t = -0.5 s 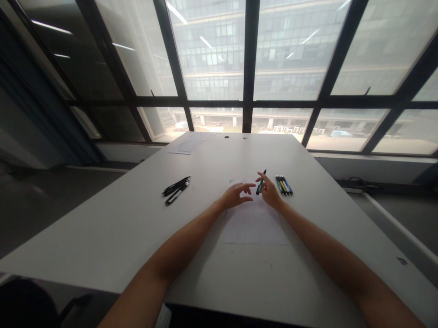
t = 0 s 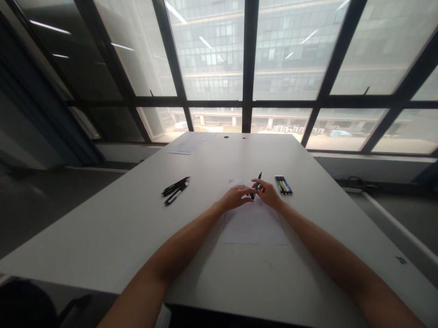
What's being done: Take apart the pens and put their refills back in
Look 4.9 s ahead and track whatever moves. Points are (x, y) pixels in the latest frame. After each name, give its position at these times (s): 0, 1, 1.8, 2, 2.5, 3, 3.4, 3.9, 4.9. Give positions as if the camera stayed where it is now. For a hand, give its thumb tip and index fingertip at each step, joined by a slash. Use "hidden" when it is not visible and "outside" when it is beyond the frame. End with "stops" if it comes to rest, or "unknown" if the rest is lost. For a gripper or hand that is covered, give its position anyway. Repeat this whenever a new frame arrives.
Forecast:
green pen with black tip: (257, 186) (257, 183) (277, 179) (276, 180) (277, 181) (277, 183) stops
left hand: (254, 201)/(257, 195) (251, 198)/(256, 191) (246, 187)/(250, 182) (245, 186)/(249, 182) (245, 186)/(249, 182) (245, 187)/(249, 185) (246, 189)/(250, 188) (238, 176)/(242, 176) unknown
right hand: (258, 190)/(251, 181) (258, 186)/(252, 182) (275, 180)/(278, 178) (274, 181)/(277, 179) (275, 180)/(278, 179) (269, 178)/(267, 179) (256, 190)/(253, 192) stops

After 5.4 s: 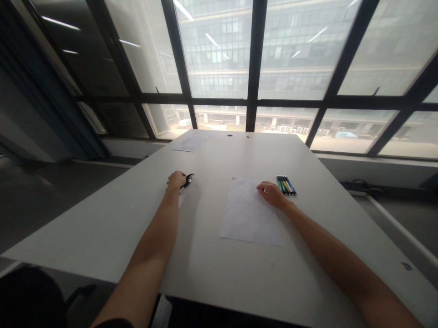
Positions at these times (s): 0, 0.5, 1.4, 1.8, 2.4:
black pen: (180, 178) (180, 175) (249, 182) (251, 178) (254, 178)
right hand: (260, 189)/(257, 191) (260, 189)/(257, 191) (258, 190)/(255, 182) (262, 182)/(259, 181) (267, 181)/(265, 179)

